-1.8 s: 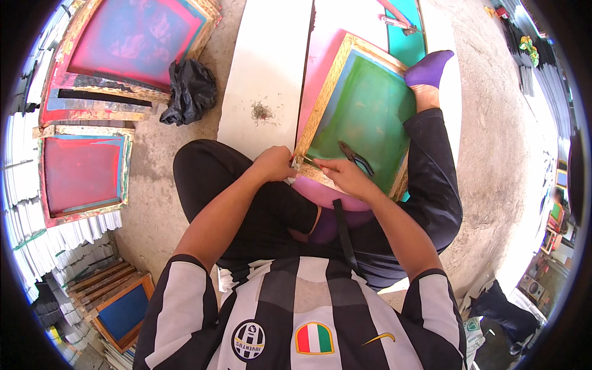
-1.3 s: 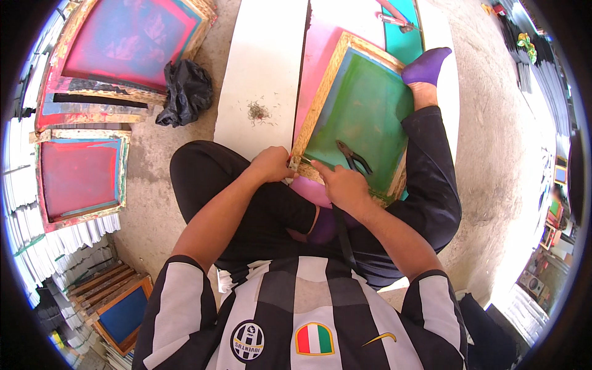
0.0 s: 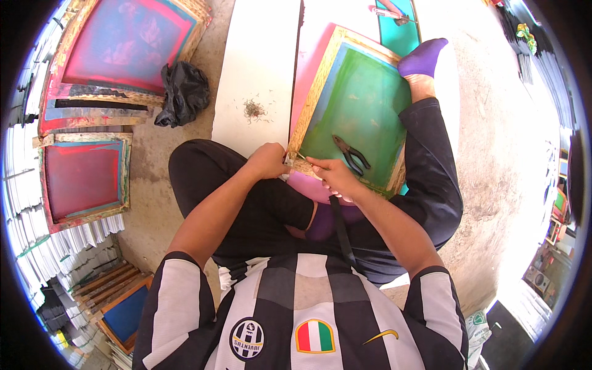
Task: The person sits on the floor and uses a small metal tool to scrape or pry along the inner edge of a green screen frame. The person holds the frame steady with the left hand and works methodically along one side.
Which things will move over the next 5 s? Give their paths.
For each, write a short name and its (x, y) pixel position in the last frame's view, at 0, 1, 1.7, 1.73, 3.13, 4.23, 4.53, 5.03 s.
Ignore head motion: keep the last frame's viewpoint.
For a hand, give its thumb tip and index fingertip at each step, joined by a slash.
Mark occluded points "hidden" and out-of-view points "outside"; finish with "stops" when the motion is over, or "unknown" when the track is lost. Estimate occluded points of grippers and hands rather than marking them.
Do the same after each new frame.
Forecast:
small metal screwdriver: (310, 161) (309, 158) (311, 155) (311, 154) (312, 157) (312, 151) stops

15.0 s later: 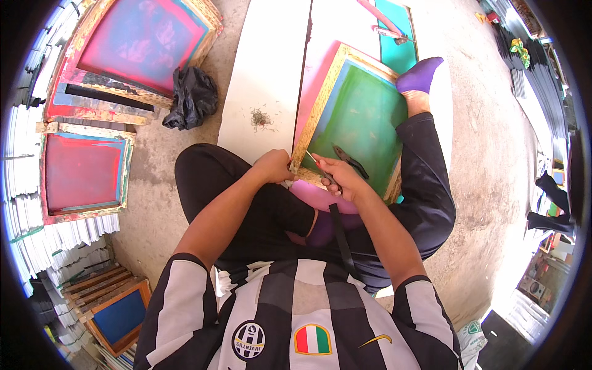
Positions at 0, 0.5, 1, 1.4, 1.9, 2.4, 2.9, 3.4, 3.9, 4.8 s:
small metal screwdriver: (318, 164) (319, 156) (316, 156) (317, 156) (318, 159) (320, 151) stops
right hand: (321, 162)/(313, 157) (325, 168)/(320, 155) (320, 170)/(316, 156) (320, 168)/(318, 154) (323, 162)/(317, 152) (325, 163)/(321, 150) (327, 164)/(321, 150) (324, 161)/(317, 146) (320, 156)/(314, 144) (326, 164)/(317, 150)

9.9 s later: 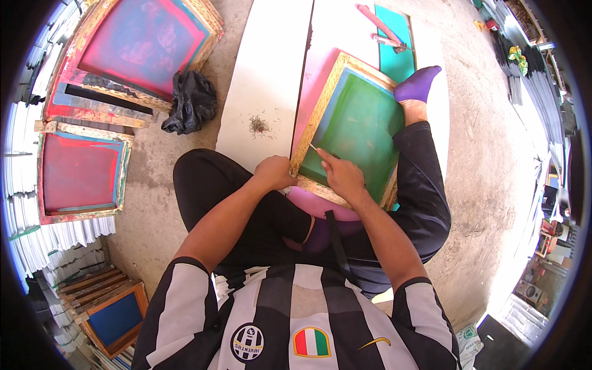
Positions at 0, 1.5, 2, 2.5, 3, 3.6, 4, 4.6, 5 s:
small metal screwdriver: (319, 152) (319, 157) (320, 150) (318, 151) (319, 155) (320, 146) (320, 146) (322, 150) (317, 139)
right hand: (325, 164)/(321, 151) (323, 160)/(315, 154) (326, 161)/(320, 149) (320, 164)/(315, 150) (322, 156)/(316, 148) (328, 158)/(321, 146) (329, 156)/(320, 143) (325, 155)/(319, 147) (326, 151)/(320, 140)

